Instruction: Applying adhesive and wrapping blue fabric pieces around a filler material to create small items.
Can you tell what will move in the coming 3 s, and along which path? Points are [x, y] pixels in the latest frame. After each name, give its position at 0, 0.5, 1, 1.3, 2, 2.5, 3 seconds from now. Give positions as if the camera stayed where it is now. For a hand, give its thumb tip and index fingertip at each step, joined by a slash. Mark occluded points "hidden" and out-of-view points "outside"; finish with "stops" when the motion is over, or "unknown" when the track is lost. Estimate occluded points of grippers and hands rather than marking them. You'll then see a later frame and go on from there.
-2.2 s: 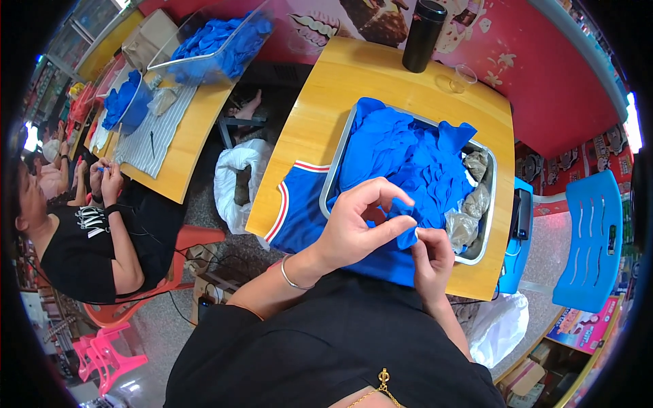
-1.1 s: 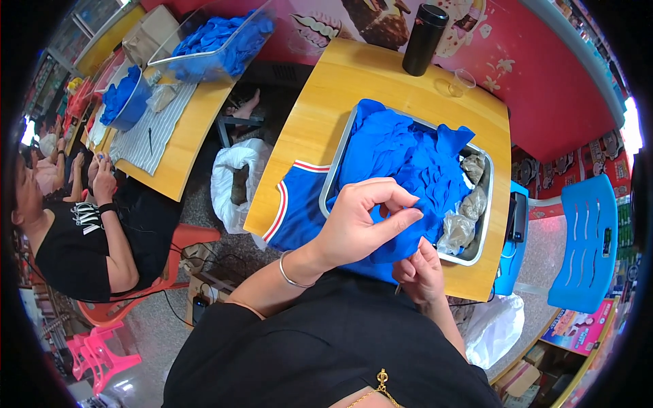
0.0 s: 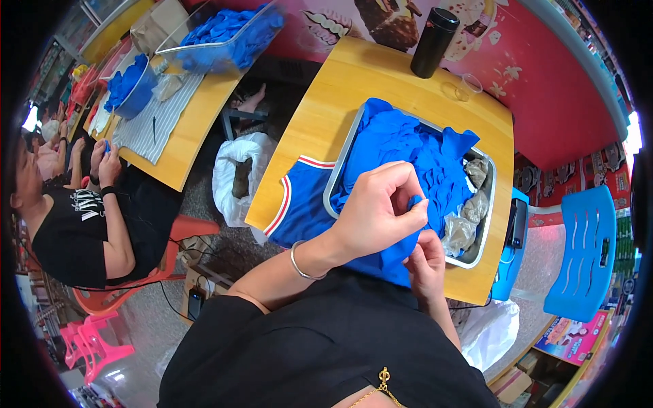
small blue fabric piece: [408, 233] [415, 234] [409, 228] [403, 231] [386, 192] [402, 196] [415, 198]
thin wooden stick: hidden hidden hidden hidden [413, 234] [426, 213] [426, 213]
left hand: [424, 204]/[415, 203] [428, 208]/[422, 206] [423, 212]/[424, 198] [414, 213]/[415, 204] [368, 162]/[370, 162] [390, 179]/[390, 170] [414, 207]/[419, 184]
right hand: [416, 242]/[411, 240] [423, 239]/[426, 232] [423, 240]/[421, 236] [418, 247]/[414, 243] [423, 238]/[415, 226] [460, 213]/[463, 199] [481, 203]/[482, 192]

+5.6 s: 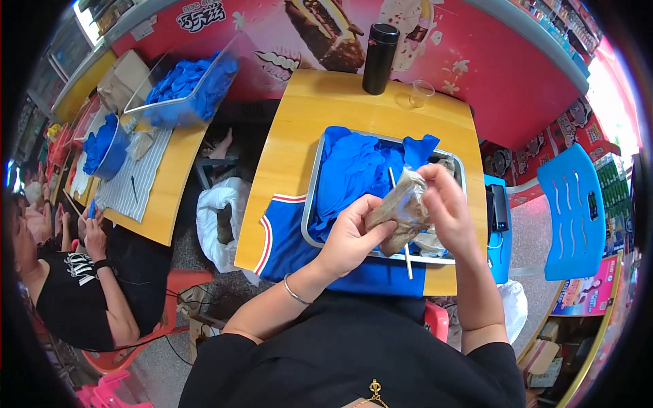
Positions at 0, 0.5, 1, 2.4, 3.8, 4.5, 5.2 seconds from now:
small blue fabric piece: [375, 222] [375, 222] [375, 222] [375, 222] [361, 247] [362, 233] [359, 238]
clear plastic bag of brown adhesive paste: [400, 212] [399, 221] [387, 246] [435, 252] [395, 248] [395, 248] [389, 256]
left hand: [400, 228]/[397, 205] [389, 212]/[385, 198] [397, 236]/[397, 225] outside [375, 238]/[364, 225] [377, 241]/[368, 243] [378, 258]/[372, 259]
right hand: [413, 194]/[417, 187] [419, 192]/[421, 187] [394, 244]/[418, 191] [426, 261]/[428, 258] [383, 254]/[387, 249] [387, 249]/[387, 243] [379, 256]/[384, 252]

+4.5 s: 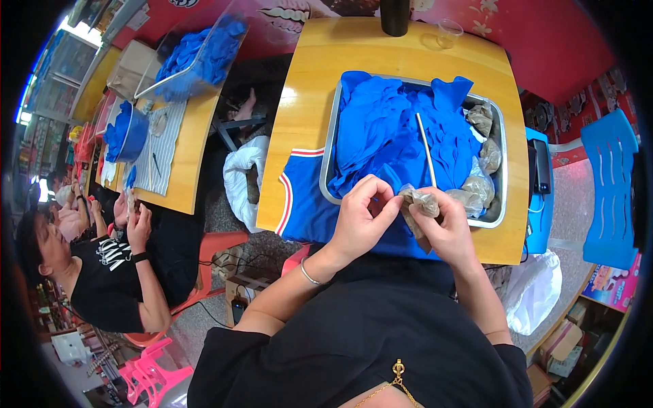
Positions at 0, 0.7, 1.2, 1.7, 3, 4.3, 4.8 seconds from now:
small blue fabric piece: [388, 189] [384, 195] [374, 207] [374, 217] [382, 218] [385, 240] [377, 235]
clear plastic bag of brown adhesive paste: [420, 209] [415, 217] [396, 228] [393, 232] [393, 236] [403, 248] [399, 257]
left hand: [403, 199]/[392, 201] [403, 219]/[397, 219] [386, 224]/[380, 228] [387, 232]/[382, 235] [387, 236]/[382, 234] [386, 235]/[387, 228] [383, 236]/[382, 220]
right hand: [413, 208]/[413, 201] [406, 215]/[411, 211] [399, 227]/[394, 223] [397, 231]/[394, 226] [396, 238]/[399, 234] [396, 241]/[399, 239] [394, 243]/[387, 232]

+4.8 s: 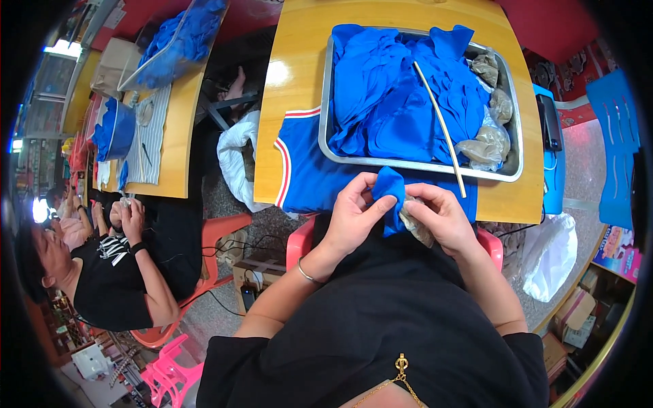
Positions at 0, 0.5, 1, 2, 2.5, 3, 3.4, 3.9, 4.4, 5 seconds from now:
clear plastic bag of brown adhesive paste: [416, 219] [411, 203] [417, 203] [420, 200] [421, 200] [419, 207] [417, 203] [412, 219] [415, 205] [419, 199]
left hand: [396, 195]/[393, 178] [389, 190]/[378, 187] [392, 199]/[384, 187] [410, 208]/[398, 199] [419, 223]/[407, 193] [402, 207]/[402, 184] [382, 195]/[383, 194] [393, 194]/[390, 194] [386, 193]/[384, 180] [397, 204]/[386, 186]
right hand: [409, 203]/[400, 192] [402, 205]/[402, 190] [407, 205]/[409, 189] [410, 200]/[424, 190] [414, 198]/[415, 180] [407, 204]/[409, 186] [404, 203]/[412, 182] [402, 203]/[407, 181] [399, 199]/[397, 172] [394, 193]/[403, 181]

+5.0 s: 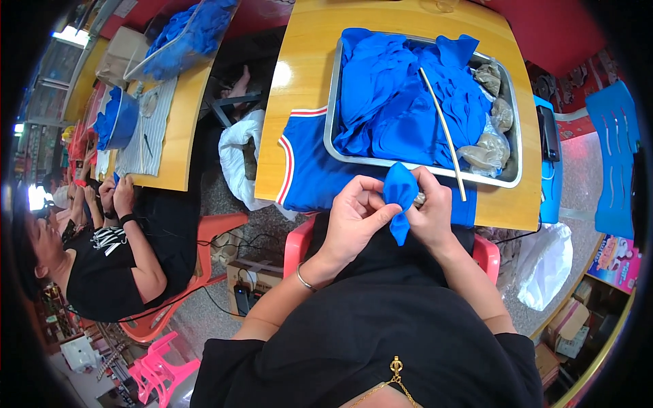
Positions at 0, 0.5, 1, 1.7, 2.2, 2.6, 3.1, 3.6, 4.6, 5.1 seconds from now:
small blue fabric piece: [400, 197] [387, 198] [376, 205] [380, 208] [380, 193] [386, 189] [387, 194] [387, 195] [378, 196] [372, 196]
clear plastic bag of brown adhesive paste: [419, 200] [403, 220] [402, 216] [402, 197] [413, 183] [407, 187] [402, 194] [399, 197] [390, 194] [390, 195]
left hand: [398, 204]/[387, 186] [381, 192]/[381, 183] [385, 221]/[383, 199] [398, 211]/[393, 199] [382, 192]/[384, 187] [385, 199]/[390, 194] [389, 200]/[387, 195] [384, 198]/[383, 195] [375, 193]/[377, 189] [377, 192]/[377, 185]
right hand: [396, 194]/[404, 182] [403, 208]/[401, 173] [409, 235]/[395, 188] [408, 193]/[413, 185] [411, 190]/[411, 176] [412, 187]/[411, 177] [413, 195]/[409, 187] [418, 194]/[411, 190] [396, 193]/[399, 186] [397, 195]/[400, 191]

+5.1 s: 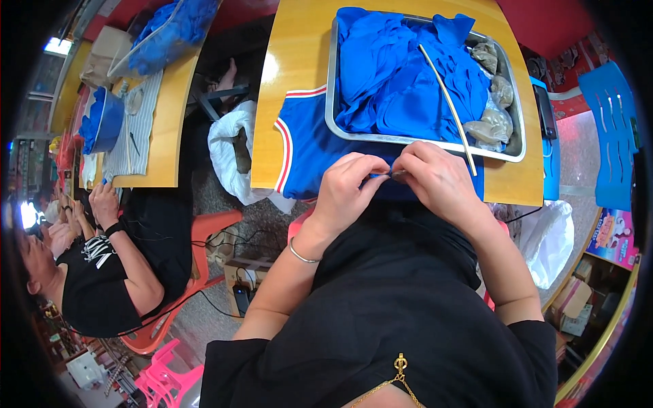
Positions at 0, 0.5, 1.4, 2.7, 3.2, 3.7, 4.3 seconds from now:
small blue fabric piece: [380, 176] [380, 177] [389, 176] [397, 176] [400, 175] [397, 169] [393, 158]
clear plastic bag of brown adhesive paste: [399, 174] [397, 173] [409, 173] [413, 179] [420, 174] [416, 169] [415, 164]
left hand: [384, 172]/[385, 164] [386, 175]/[388, 168] [392, 176]/[389, 171] [399, 178]/[399, 172] [406, 176]/[406, 171] [405, 183]/[406, 176] [405, 174]/[404, 176]
right hand: [407, 174]/[409, 169] [406, 172]/[408, 167] [414, 174]/[417, 168] [421, 178]/[423, 171] [425, 174]/[426, 163] [426, 174]/[423, 157] [428, 170]/[421, 149]

